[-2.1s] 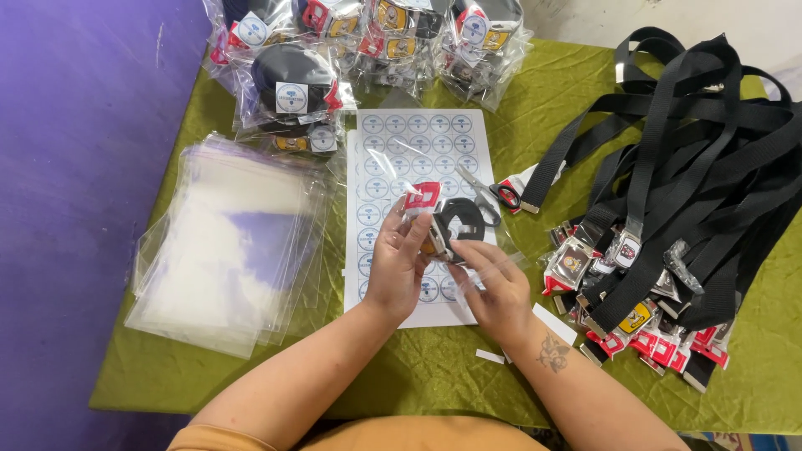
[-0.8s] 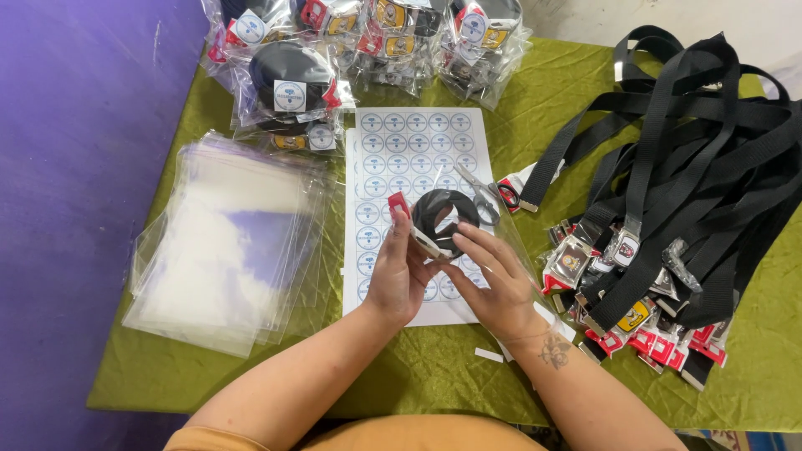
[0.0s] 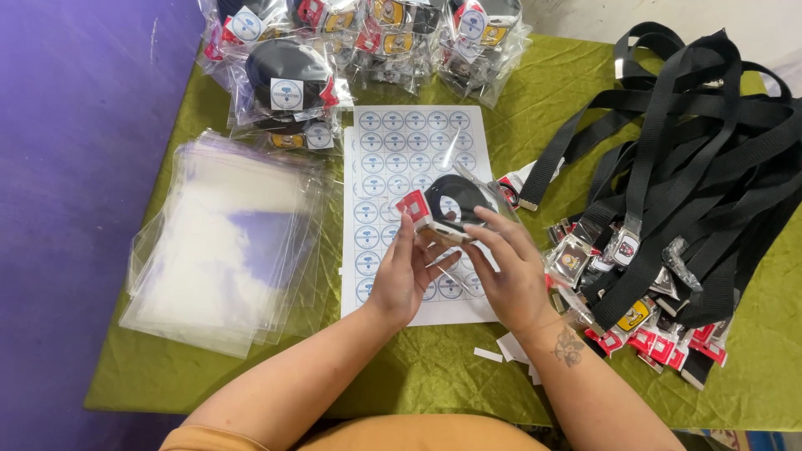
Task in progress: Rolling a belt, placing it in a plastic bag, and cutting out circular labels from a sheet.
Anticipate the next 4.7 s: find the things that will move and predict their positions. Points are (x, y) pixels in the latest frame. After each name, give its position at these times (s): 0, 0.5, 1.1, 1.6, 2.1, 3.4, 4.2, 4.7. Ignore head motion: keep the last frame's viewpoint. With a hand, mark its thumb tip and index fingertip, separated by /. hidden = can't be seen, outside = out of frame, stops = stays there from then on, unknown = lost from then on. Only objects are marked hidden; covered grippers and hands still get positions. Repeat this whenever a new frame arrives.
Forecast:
rolled black belt in clear plastic bag: (451, 208) (455, 208) (441, 207) (434, 202) (431, 202) (497, 180) (557, 170) (427, 293)
left hand: (404, 220)/(438, 216) (405, 218)/(428, 205) (402, 214)/(419, 198) (417, 221)/(410, 202) (419, 224)/(413, 209) (378, 183)/(384, 166) (352, 199)/(363, 174) (367, 171)/(379, 151)
right hand: (462, 242)/(464, 227) (461, 246)/(464, 217) (452, 256)/(462, 227) (466, 242)/(474, 218) (459, 247)/(457, 225) (543, 208)/(538, 200) (603, 189)/(600, 182) (469, 268)/(458, 254)

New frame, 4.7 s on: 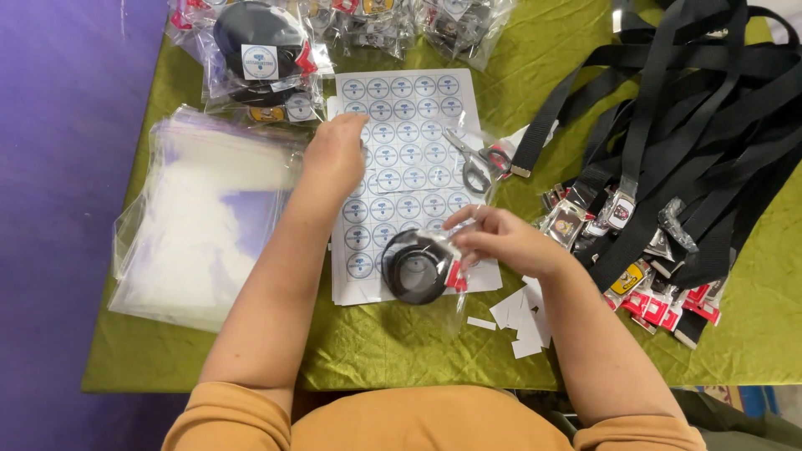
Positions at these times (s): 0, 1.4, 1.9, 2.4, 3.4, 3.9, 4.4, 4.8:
black-handled scissors: (474, 162) (502, 167) (526, 145) (524, 147) (541, 143) (658, 124) (724, 81) (657, 95)
partly cut sheet of round blue labels: (407, 130) (407, 130) (407, 130) (407, 128) (396, 8) (466, 21) (459, 67) (451, 199)
left hand: (351, 142)/(363, 121) (403, 163)/(353, 122) (397, 161)/(348, 117) (394, 161)/(345, 111) (299, 70)/(300, 54) (328, 81)/(330, 46) (271, 104)/(371, 61) (363, 166)/(411, 132)
right hand: (459, 239)/(448, 225) (510, 183)/(510, 168) (530, 163)/(508, 156) (541, 157)/(506, 157) (528, 166)/(525, 151) (583, 125)/(604, 116) (625, 97)/(662, 76) (576, 130)/(601, 99)

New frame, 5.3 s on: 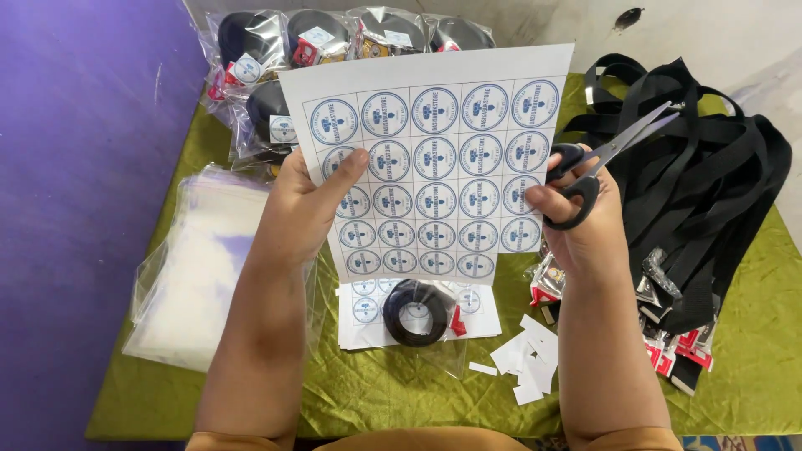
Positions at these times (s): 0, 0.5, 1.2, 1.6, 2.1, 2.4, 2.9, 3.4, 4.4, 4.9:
black-handled scissors: (594, 165) (517, 218) (484, 249) (475, 254) (486, 250) (480, 256) (510, 233) (505, 231) (495, 297) (488, 304)
partly cut sheet of round blue labels: (432, 169) (349, 131) (374, 232) (383, 259) (398, 264) (373, 206) (374, 231) (380, 225) (346, 229) (347, 233)
left hand: (353, 155)/(367, 151) (268, 123)/(264, 106) (319, 177)/(296, 132) (364, 175)/(343, 154) (385, 206)/(374, 205) (322, 126)/(318, 127) (362, 153)/(360, 135) (355, 149)/(353, 152) (297, 129)/(297, 143) (302, 129)/(300, 145)
right hand: (533, 189)/(553, 167) (508, 259)/(487, 215) (448, 259)/(462, 245) (441, 266)/(452, 248) (448, 258)/(461, 243) (444, 265)/(457, 252) (467, 242)/(482, 231) (469, 240)/(480, 231) (500, 330)/(515, 290) (500, 332)/(493, 305)

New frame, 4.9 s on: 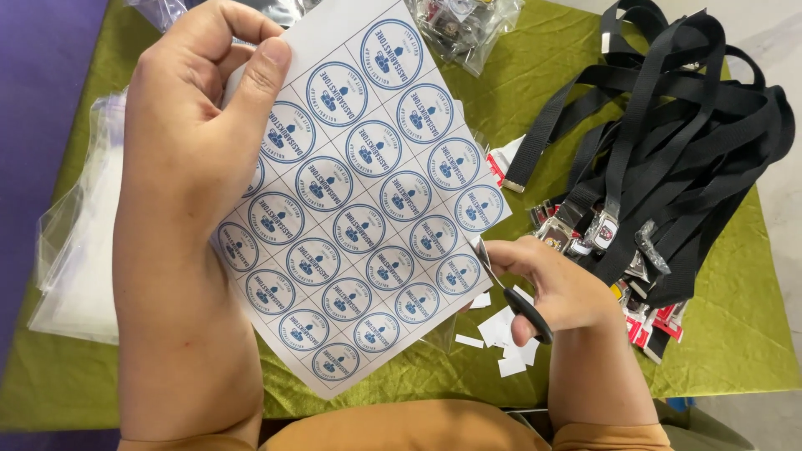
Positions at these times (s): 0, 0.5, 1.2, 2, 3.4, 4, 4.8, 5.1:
black-handled scissors: (506, 291) (501, 292) (502, 291) (494, 276) (487, 266) stops
partly cut sheet of round blue labels: (345, 200) (347, 208) (351, 212) (349, 201) (344, 197) (356, 200) (357, 204) (361, 205)
left hand: (286, 43)/(281, 68) (293, 48)/(294, 66) (307, 53)/(305, 70) (285, 38)/(281, 58) (289, 46)/(284, 70) (305, 56)/(301, 77) (309, 62)/(306, 86) (315, 70)/(313, 93)
right hand: (529, 332)/(504, 288) (524, 335)/(513, 279) (522, 332)/(517, 281) (504, 315)/(460, 296) (474, 299)/(502, 291) (486, 306)/(496, 292) (478, 300)/(502, 285) (482, 301)/(503, 285)

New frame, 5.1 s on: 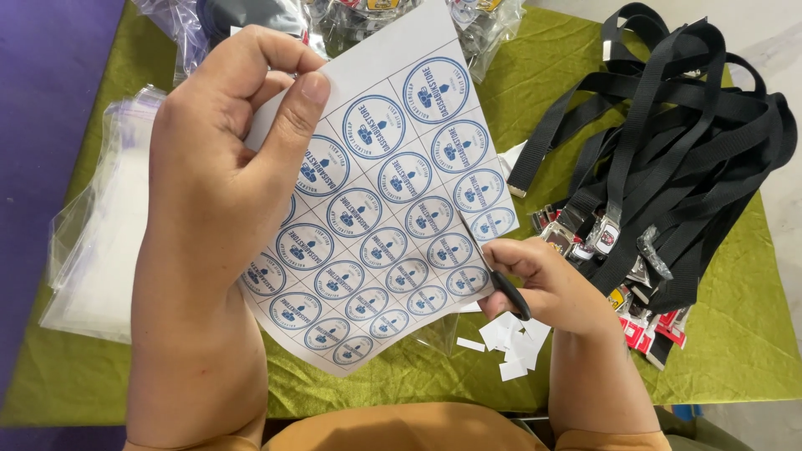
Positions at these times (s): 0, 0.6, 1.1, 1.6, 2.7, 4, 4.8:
partly cut sheet of round blue labels: (367, 213) (370, 214) (372, 216) (383, 217) (388, 227) (399, 236) (399, 235)
left hand: (323, 80)/(321, 102) (332, 89)/(329, 106) (338, 89)/(337, 112) (358, 105)/(357, 122) (365, 107)/(365, 125) (385, 131)/(385, 134) (410, 160)/(396, 166)

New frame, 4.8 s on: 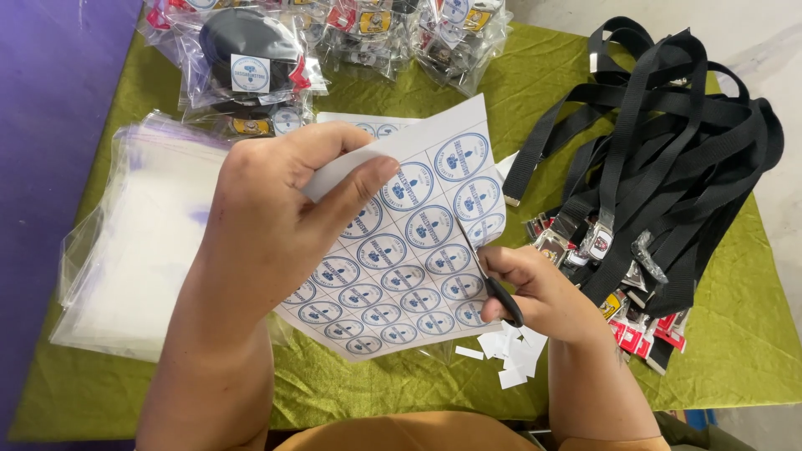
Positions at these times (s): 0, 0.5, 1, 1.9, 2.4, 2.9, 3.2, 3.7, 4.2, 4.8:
partly cut sheet of round blue labels: (388, 244) (392, 247) (398, 252) (401, 259) (404, 261) (401, 261) (407, 268) (406, 269) (409, 271) (411, 277)
left hand: (396, 175)/(385, 181) (403, 177)/(390, 180) (410, 183)/(397, 187) (418, 188)/(398, 202) (426, 193)/(399, 214) (437, 200)/(419, 197) (441, 201)/(416, 215) (440, 200)/(418, 212) (446, 207)/(422, 223) (449, 214)/(427, 233)
right hand: (486, 312)/(497, 291) (487, 310)/(492, 290) (491, 313)/(493, 289) (490, 310)/(482, 286) (488, 310)/(487, 287) (477, 306)/(494, 288) (489, 315)/(486, 288) (476, 305)/(505, 289) (482, 311)/(484, 288) (487, 311)/(474, 284)

